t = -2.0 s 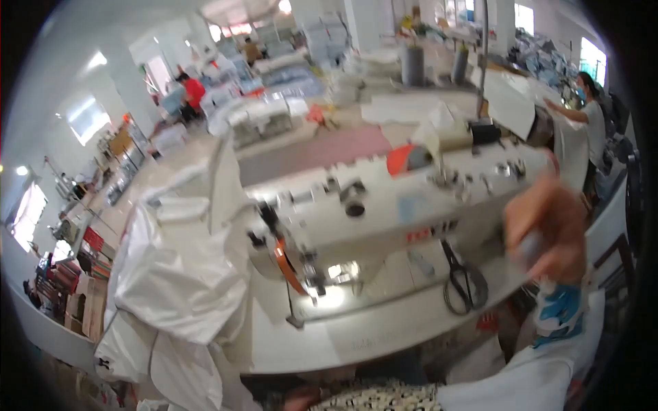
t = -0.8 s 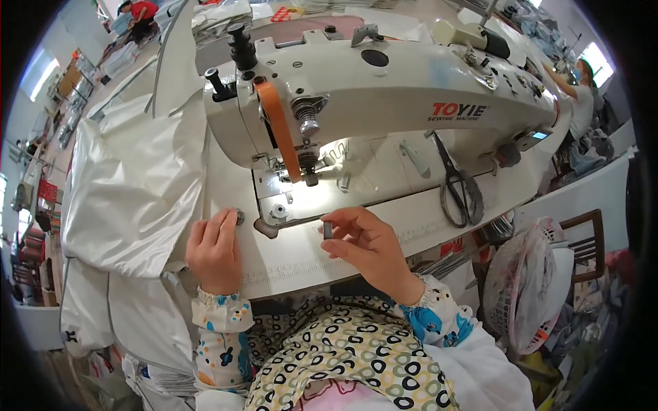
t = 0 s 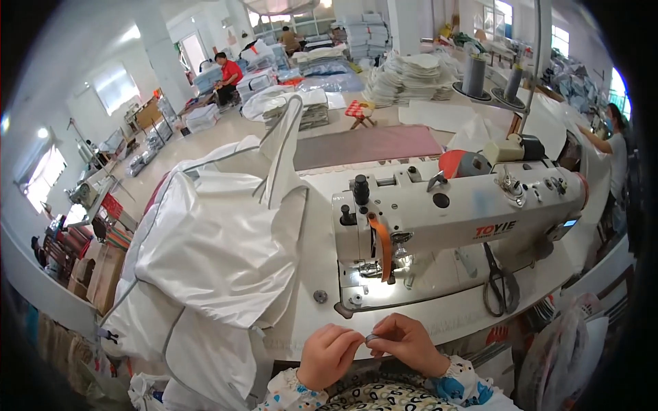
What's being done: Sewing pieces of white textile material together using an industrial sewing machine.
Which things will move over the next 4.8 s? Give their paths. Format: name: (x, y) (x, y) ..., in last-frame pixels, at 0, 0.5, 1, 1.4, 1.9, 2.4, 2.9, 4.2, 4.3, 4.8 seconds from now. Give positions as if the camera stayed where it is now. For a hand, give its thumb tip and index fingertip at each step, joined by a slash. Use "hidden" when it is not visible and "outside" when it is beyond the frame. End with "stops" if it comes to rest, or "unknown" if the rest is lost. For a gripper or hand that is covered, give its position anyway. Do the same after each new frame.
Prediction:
bobbin wound with gray thread: (371, 340) (374, 332) (376, 325) (377, 318) (371, 316) (372, 318) (367, 316) (349, 313) (351, 314) (356, 319)
metal bobbin case: (320, 297) (320, 297) (320, 297) (331, 295) (365, 311) hidden hidden (334, 329) (335, 330) (341, 335)
black scissors: (498, 281) (498, 281) (498, 281) (498, 281) (498, 281) (498, 281) (498, 281) (418, 336) (406, 344) (401, 340)
left hand: (358, 342)/(359, 338) (362, 363)/(371, 357) (337, 305)/(329, 292) (342, 297)/(335, 287) (359, 314)/(369, 303) (359, 318)/(365, 312) (361, 318)/(365, 315) (347, 319)/(346, 313) (349, 320)/(347, 314) (354, 323)/(352, 318)
right hand: (372, 344)/(374, 335) (371, 396)/(364, 395) (380, 326)/(372, 305) (380, 323)/(385, 295) (378, 321)/(383, 298) (377, 323)/(387, 299) (385, 319)/(395, 297) (415, 353)/(419, 333) (406, 367)/(411, 343) (402, 368)/(411, 336)

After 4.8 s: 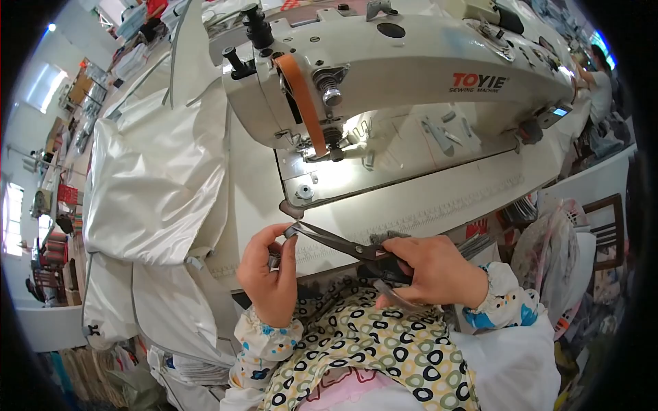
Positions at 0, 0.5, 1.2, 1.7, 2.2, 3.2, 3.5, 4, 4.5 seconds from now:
bobbin wound with gray thread: (291, 231) (290, 227) (310, 239) (325, 224) (275, 249) (262, 250) (305, 254) (292, 259) (271, 290)
metal bobbin case: (273, 261) (270, 257) (279, 267) (265, 270) (270, 253) (260, 251) (304, 255) (292, 259) (271, 291)
black scissors: (372, 256) (417, 219) (479, 164) stops
left hand: (289, 239)/(283, 230) (288, 236)/(281, 228) (306, 249)/(304, 238) (280, 260)/(286, 252) (249, 253)/(278, 232) (253, 256)/(252, 234) (295, 257)/(296, 242) (283, 260)/(284, 250) (260, 287)/(277, 278)
right hand: (378, 307)/(386, 250) (418, 265)/(429, 215) (322, 249)/(311, 231) (334, 231)/(325, 215) (293, 270)/(281, 253) (291, 257)/(293, 252) (309, 228)/(313, 222) (298, 264)/(285, 232) (272, 298)/(259, 275)

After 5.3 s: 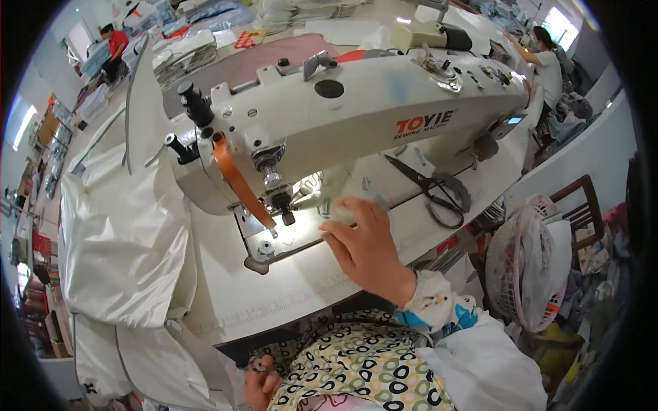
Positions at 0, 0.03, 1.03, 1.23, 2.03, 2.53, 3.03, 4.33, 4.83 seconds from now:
empty silver bobbin: (265, 248) (265, 248) (265, 248) (265, 248) (265, 248) (265, 248) (265, 248) (438, 65) (452, 68)
left hand: (247, 365)/(262, 363) (253, 364)/(269, 363) (236, 319)/(243, 325) (238, 307)/(242, 311) (224, 267)/(218, 265) (274, 237)/(269, 229) (306, 321)/(303, 314) outside unknown
right hand: (324, 244)/(324, 222) (326, 234)/(324, 214) (355, 316)/(362, 311) (327, 323)/(336, 315) (266, 307)/(274, 302) (332, 279)/(336, 276) (336, 295)/(329, 284) (536, 69)/(538, 60) (594, 106)/(596, 85)

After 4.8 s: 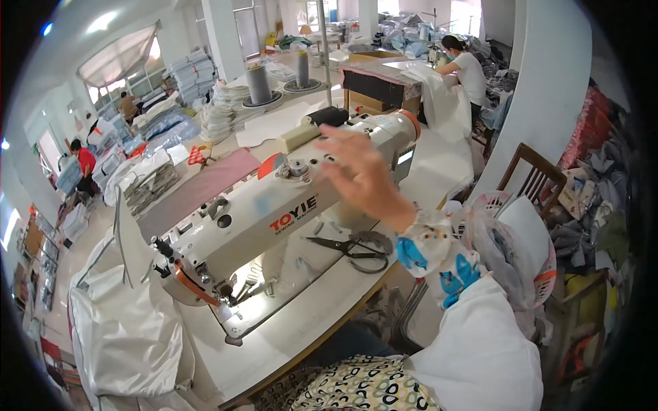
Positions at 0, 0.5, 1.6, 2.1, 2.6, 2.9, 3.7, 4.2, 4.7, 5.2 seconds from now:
right hand: (326, 163)/(319, 148) (354, 150)/(349, 146) (378, 134)/(382, 134) (343, 143)/(355, 143) (340, 143)/(351, 142) (348, 141)/(358, 141) (347, 142)/(358, 141) (344, 147)/(354, 145) (339, 152)/(341, 151) (303, 161)/(308, 161)

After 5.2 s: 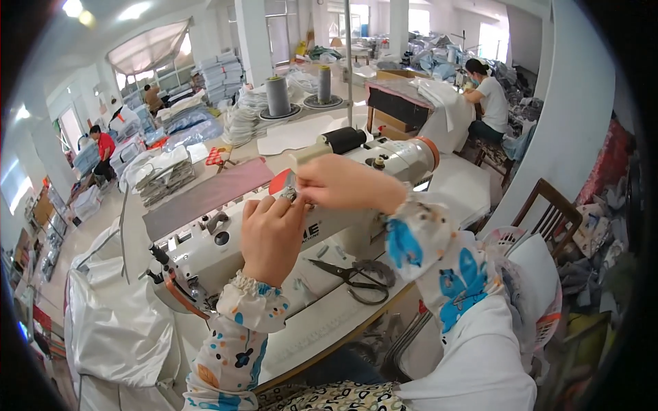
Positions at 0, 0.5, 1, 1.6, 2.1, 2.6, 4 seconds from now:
left hand: (306, 208)/(301, 206) (290, 205)/(286, 202) (287, 209)/(282, 206) (293, 202)/(289, 195) (298, 207)/(291, 200) (300, 324)/(283, 334) (174, 336)/(174, 321)
right hand: (302, 188)/(309, 187) (291, 170)/(300, 168) (289, 193)/(296, 191) (302, 175)/(292, 173) (339, 121)/(350, 136) (316, 182)/(329, 191) (189, 386)/(182, 383)

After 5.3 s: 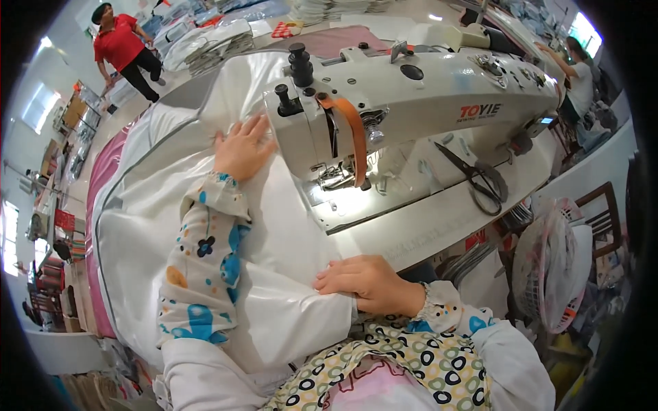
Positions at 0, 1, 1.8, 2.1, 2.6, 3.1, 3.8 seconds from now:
black scissors: (476, 177) (470, 174) (330, 254) (321, 251) (420, 205) (437, 194) (437, 194)
white fabric piece with gray trim: (252, 231) (259, 236) (242, 245) (243, 244) (250, 245) (229, 256) (249, 253)
left hand: (268, 152)/(263, 127) (305, 205)/(296, 212) (281, 198)/(285, 196) (280, 198)/(285, 194) (271, 197)/(276, 197) (256, 206)/(249, 203) (277, 194)/(274, 191)
right hand: (338, 295)/(325, 290) (484, 186)/(486, 169) (302, 275)/(343, 272) (297, 269)/(332, 267) (416, 237)/(432, 225) (292, 247)/(297, 239) (299, 242)/(300, 249)

